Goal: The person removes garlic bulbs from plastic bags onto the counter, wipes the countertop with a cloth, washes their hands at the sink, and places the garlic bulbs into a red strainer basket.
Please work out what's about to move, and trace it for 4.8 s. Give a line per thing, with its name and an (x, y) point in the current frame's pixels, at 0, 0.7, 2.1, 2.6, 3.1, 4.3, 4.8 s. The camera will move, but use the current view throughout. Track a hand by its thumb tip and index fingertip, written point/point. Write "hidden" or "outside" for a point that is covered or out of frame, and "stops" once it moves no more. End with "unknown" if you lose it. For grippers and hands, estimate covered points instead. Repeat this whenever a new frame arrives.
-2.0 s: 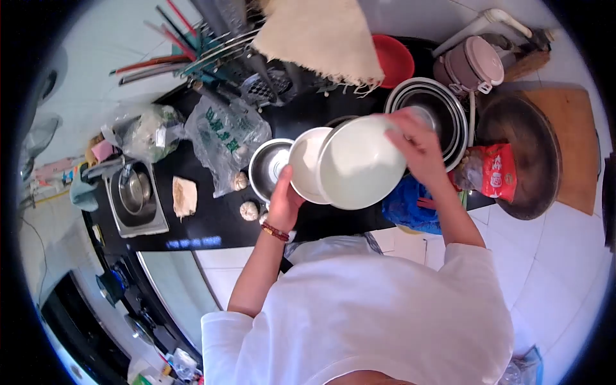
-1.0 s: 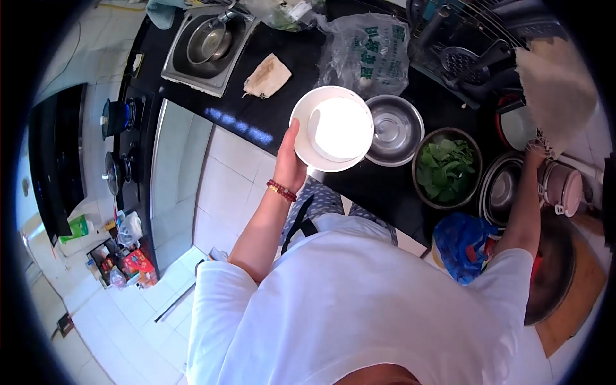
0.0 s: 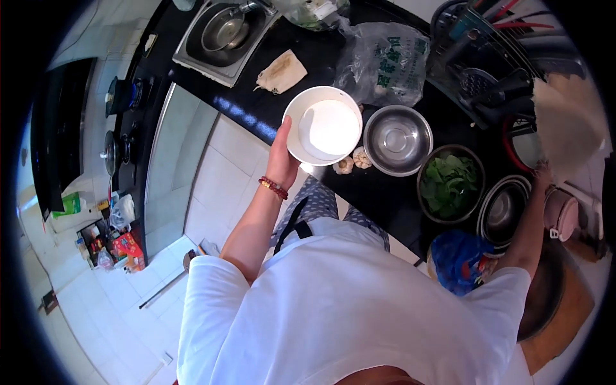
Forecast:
white paper tub with blue outside: (322, 126) (264, 72) outside stops
pale green bowl: (527, 146) (443, 180) (287, 108) (329, 117) (536, 175) (515, 147) (515, 147)
red strainer basket: (521, 142) (433, 173) (291, 112) (300, 119) (294, 118) (291, 104) (284, 101)
left hand: (286, 117)/(304, 114) (220, 74)/(241, 68) outside (269, 113)/(268, 109) (276, 131)/(271, 130) (270, 113)/(269, 118) (318, 156)/(337, 126)
right hand: (541, 161)/(539, 158) (465, 198)/(471, 197) (312, 120)/(319, 114) (350, 137)/(358, 138) (541, 198)/(544, 205) (496, 163)/(498, 159) (332, 171)/(350, 146)

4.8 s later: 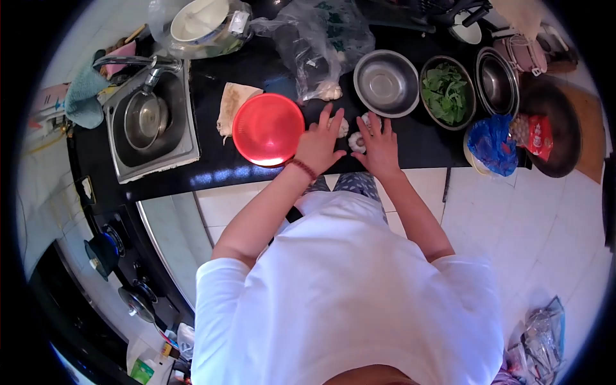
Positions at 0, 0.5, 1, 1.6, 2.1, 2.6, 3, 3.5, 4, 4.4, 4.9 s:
red strainer basket: (269, 129) (269, 129) (269, 129) (265, 129) (265, 127) (198, 193) (211, 177) (216, 177) (208, 200) (208, 219) (216, 215)
garlic bulb: (329, 90) (330, 79) (323, 108) (255, 111) (252, 111) (180, 188) (193, 168) (198, 165) (188, 192) (187, 216) (196, 215)
garlic bulb: (341, 127) (342, 105) (338, 129) (255, 136) (252, 137) (197, 206) (207, 188) (209, 189) (205, 211) (207, 231) (216, 227)
garlic bulb: (369, 120) (366, 123) (367, 129) (282, 118) (272, 114) (191, 177) (210, 159) (218, 158) (200, 182) (195, 203) (202, 201)
garlic bulb: (357, 142) (357, 143) (354, 149) (279, 138) (278, 134) (208, 188) (225, 175) (232, 175) (216, 195) (213, 211) (220, 209)
stained beige wiping cloth: (234, 106) (234, 106) (234, 106) (234, 106) (234, 106) (235, 108) (341, 137) (317, 107) (319, 139) (235, 111) (223, 80)
left hand: (341, 150)/(339, 112) (344, 113)/(343, 77) (346, 141)/(344, 113) (248, 141)/(235, 132) (253, 152)/(258, 153) (206, 218)/(209, 215) (213, 203)/(217, 200) (217, 204)/(219, 202) (212, 224)/(216, 222) (216, 240)/(219, 238) (223, 237)/(228, 235)
right hand: (359, 154)/(359, 121) (365, 154)/(359, 132) (358, 162)/(359, 137) (308, 152)/(307, 131) (320, 153)/(319, 146) (235, 124)/(229, 112) (351, 155)/(348, 146) (312, 116)/(318, 102) (328, 156)/(320, 136) (238, 120)/(240, 100) (244, 87)/(234, 72)

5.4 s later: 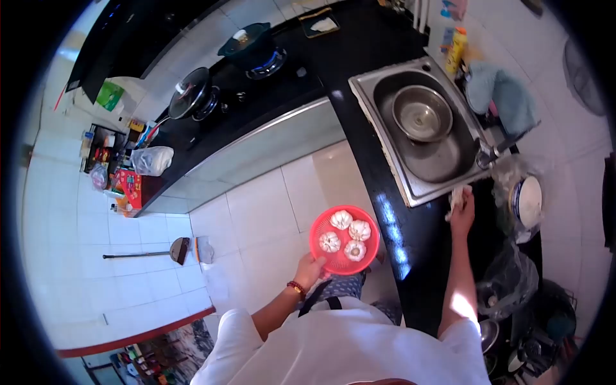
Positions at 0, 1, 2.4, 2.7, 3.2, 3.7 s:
red strainer basket: (344, 240) (343, 250) (309, 317) (275, 319) (283, 316) (300, 327)
garlic bulb: (341, 219) (342, 227) (303, 298) (267, 304) (275, 301) (292, 309)
garlic bulb: (329, 242) (326, 249) (294, 317) (266, 320) (273, 317) (290, 328)
garlic bulb: (359, 230) (359, 243) (325, 319) (285, 319) (293, 319) (312, 322)
garlic bulb: (355, 250) (351, 263) (323, 336) (287, 333) (294, 333) (315, 338)
stained beige wiping cloth: (458, 198) (466, 221) stops
clear plastic bag with green print: (506, 281) (506, 281) (510, 275) (481, 308) (465, 309) (503, 295)
left hand: (324, 257)/(328, 258) (318, 266)/(323, 265) (288, 334)/(293, 332) (262, 335)/(266, 332) (268, 331)/(272, 330) (286, 345)/(289, 343)
right hand: (459, 204)/(466, 191) (445, 253)/(452, 241) (499, 361)/(518, 356) outside outside (523, 331)/(525, 320)

